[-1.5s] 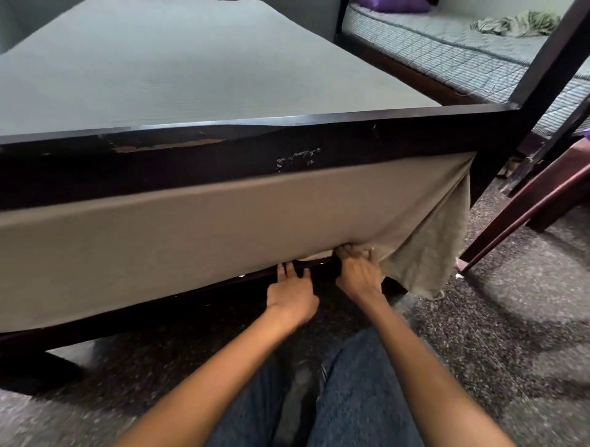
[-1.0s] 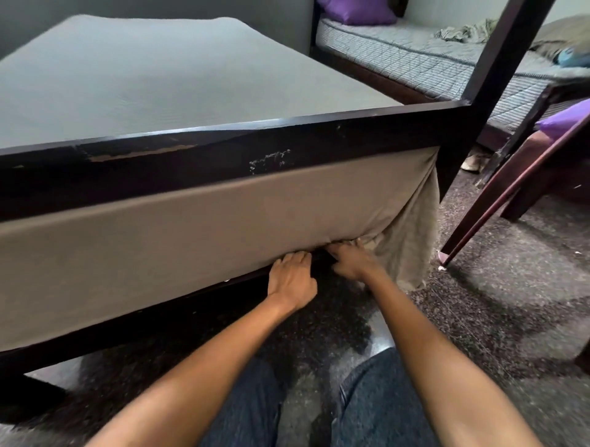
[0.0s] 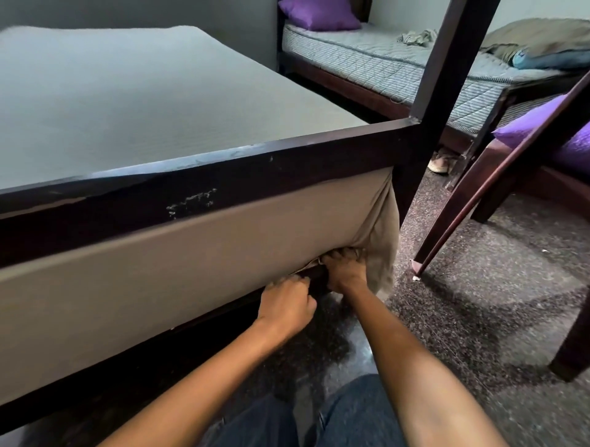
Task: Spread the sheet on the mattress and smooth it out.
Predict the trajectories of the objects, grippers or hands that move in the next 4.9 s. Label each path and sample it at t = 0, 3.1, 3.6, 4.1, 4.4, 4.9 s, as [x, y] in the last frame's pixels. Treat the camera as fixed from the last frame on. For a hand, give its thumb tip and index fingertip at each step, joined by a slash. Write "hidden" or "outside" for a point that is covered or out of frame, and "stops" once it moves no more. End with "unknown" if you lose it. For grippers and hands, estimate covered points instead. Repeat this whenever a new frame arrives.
beige striped bed sheet: [138, 115] hidden hidden [194, 110] [201, 108] [190, 108]

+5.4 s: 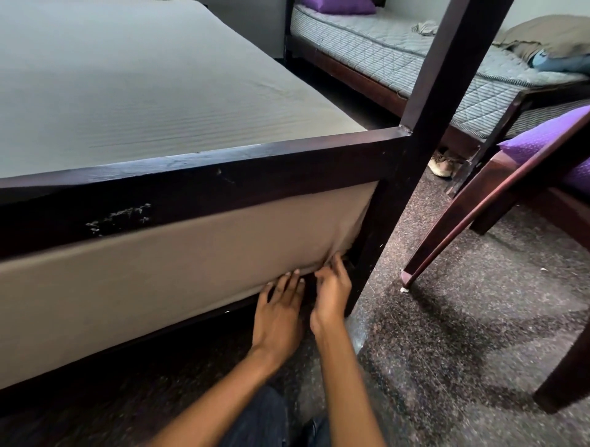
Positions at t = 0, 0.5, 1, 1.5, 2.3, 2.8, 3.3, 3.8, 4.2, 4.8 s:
beige striped bed sheet: [138, 101] [141, 104] [154, 101] [155, 102] [10, 92] [106, 108] stops
left hand: [300, 311]/[301, 272] [279, 307]/[300, 285] [305, 281]/[324, 257] [322, 290]/[333, 269] [179, 365]/[210, 315] [207, 350]/[223, 311] [273, 195]/[301, 78] unknown
right hand: [314, 273]/[329, 253] [334, 278]/[334, 269] [327, 267]/[333, 246] [341, 283]/[337, 271] [228, 344]/[229, 299] [233, 345]/[251, 299] [314, 154]/[323, 101] outside outside outside

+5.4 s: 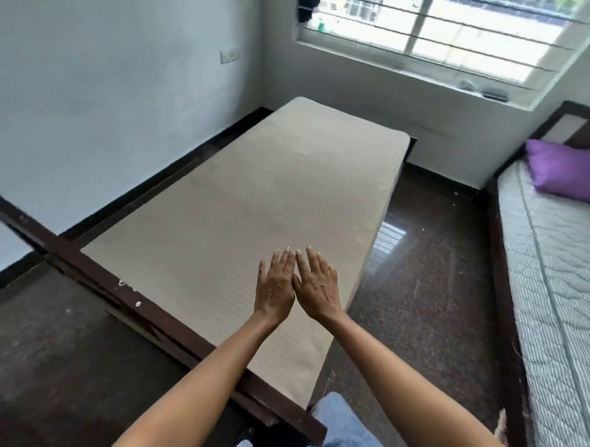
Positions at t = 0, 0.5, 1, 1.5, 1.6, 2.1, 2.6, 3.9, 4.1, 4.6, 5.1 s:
beige striped bed sheet: [272, 207] [272, 207] [272, 207] [272, 207] [272, 207] [275, 211] [300, 201] [281, 245] [254, 362] stops
left hand: [287, 271]/[290, 246] [292, 258]/[281, 242] [318, 257]/[309, 243] [293, 262]/[282, 259] [289, 263]/[279, 263] [309, 233]/[295, 233] [331, 199]/[321, 195] [323, 303]/[307, 307] [317, 335]/[301, 347] [313, 353]/[291, 369] [365, 387]/[351, 389]
right hand: [292, 273]/[298, 250] [297, 257]/[289, 241] [324, 247]/[310, 235] [300, 251]/[277, 252] [296, 253]/[274, 257] [308, 235]/[296, 234] [343, 184]/[336, 178] [329, 293]/[308, 289] [333, 317]/[309, 317] [316, 340]/[296, 328] [363, 368]/[347, 383]

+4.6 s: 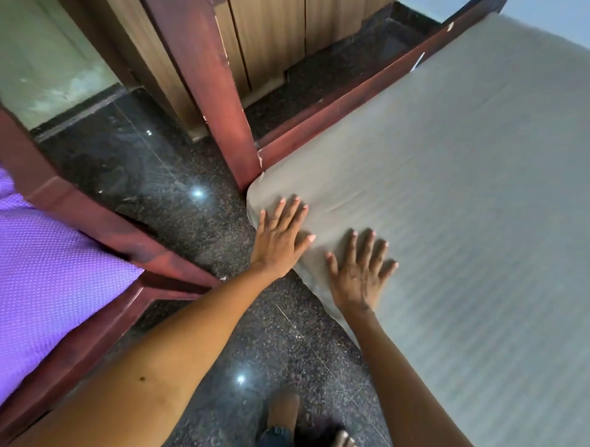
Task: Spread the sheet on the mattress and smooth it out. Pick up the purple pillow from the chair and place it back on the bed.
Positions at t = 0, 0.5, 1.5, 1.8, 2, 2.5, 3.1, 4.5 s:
purple dotted pillow: [41, 286] [41, 286] [41, 286] [41, 286] outside outside outside [425, 169]
left hand: [312, 235]/[304, 203] [214, 236]/[226, 220] outside outside outside outside unknown
right hand: [330, 251]/[356, 227] [238, 239]/[235, 215] outside outside outside outside unknown

